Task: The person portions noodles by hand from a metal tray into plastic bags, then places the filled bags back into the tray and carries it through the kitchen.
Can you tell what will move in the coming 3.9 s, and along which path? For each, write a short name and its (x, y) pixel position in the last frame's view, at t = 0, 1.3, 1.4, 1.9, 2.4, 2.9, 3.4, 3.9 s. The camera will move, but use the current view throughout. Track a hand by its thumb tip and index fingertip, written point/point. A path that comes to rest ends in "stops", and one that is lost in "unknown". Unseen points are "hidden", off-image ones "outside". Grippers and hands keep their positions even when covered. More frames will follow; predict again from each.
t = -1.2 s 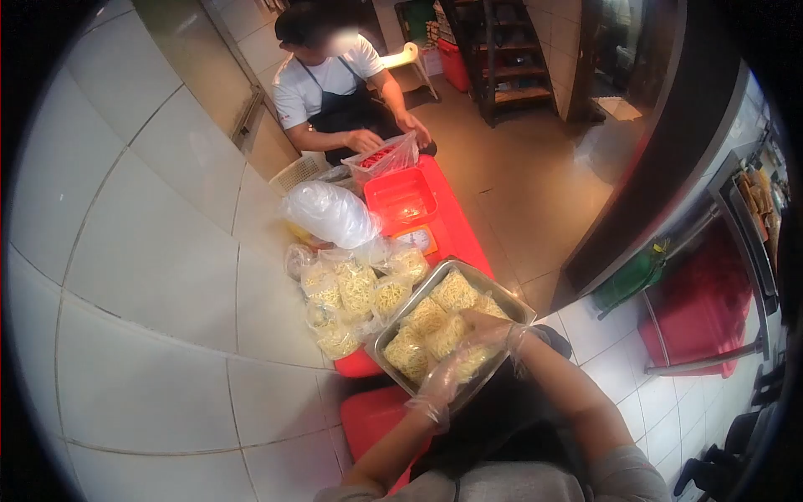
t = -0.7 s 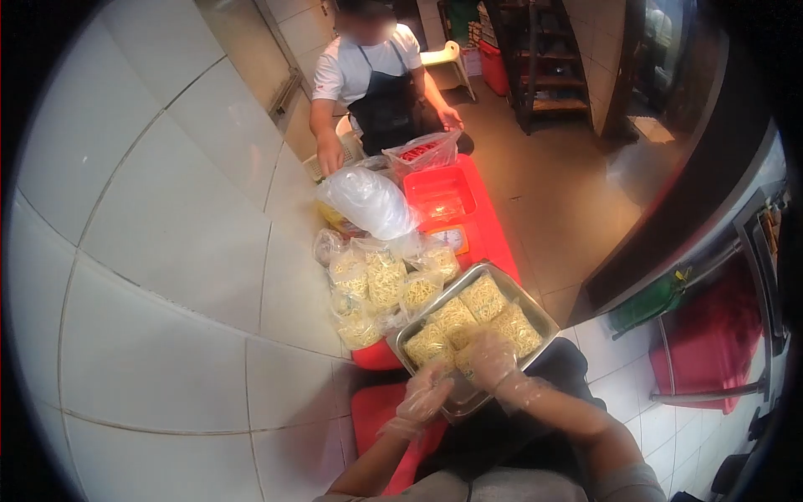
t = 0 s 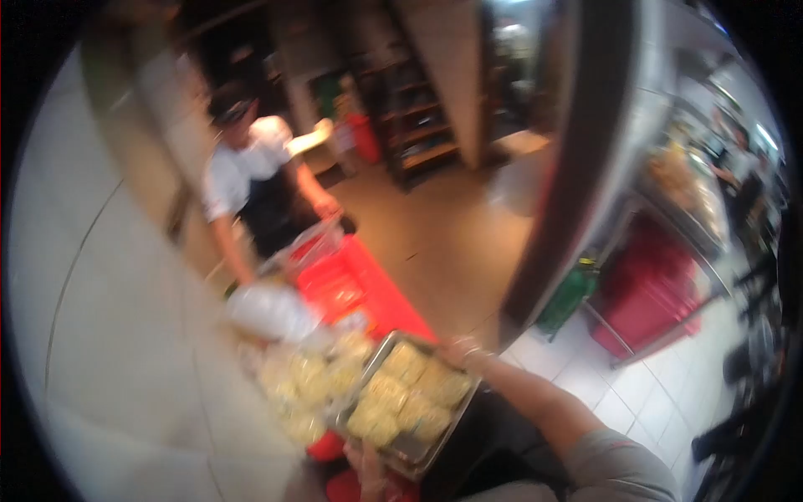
rectangular metal tray: (404, 403) (626, 275) (649, 271) (686, 248) (732, 321) (759, 365) hidden hidden
plastic bag of noodles: (423, 418) (619, 299) (641, 296) (675, 259) (722, 319) (753, 359) hidden hidden
left hand: (369, 436)/(358, 427) (571, 249)/(556, 256) (589, 240)/(575, 247) (636, 199)/(627, 212) (718, 263)/(711, 268) (758, 314)/(752, 317) unknown
right hand: (439, 353)/(443, 351) (663, 272)/(656, 288) (687, 276)/(679, 292) (729, 270)/(720, 281) (752, 362)/(741, 372) unknown

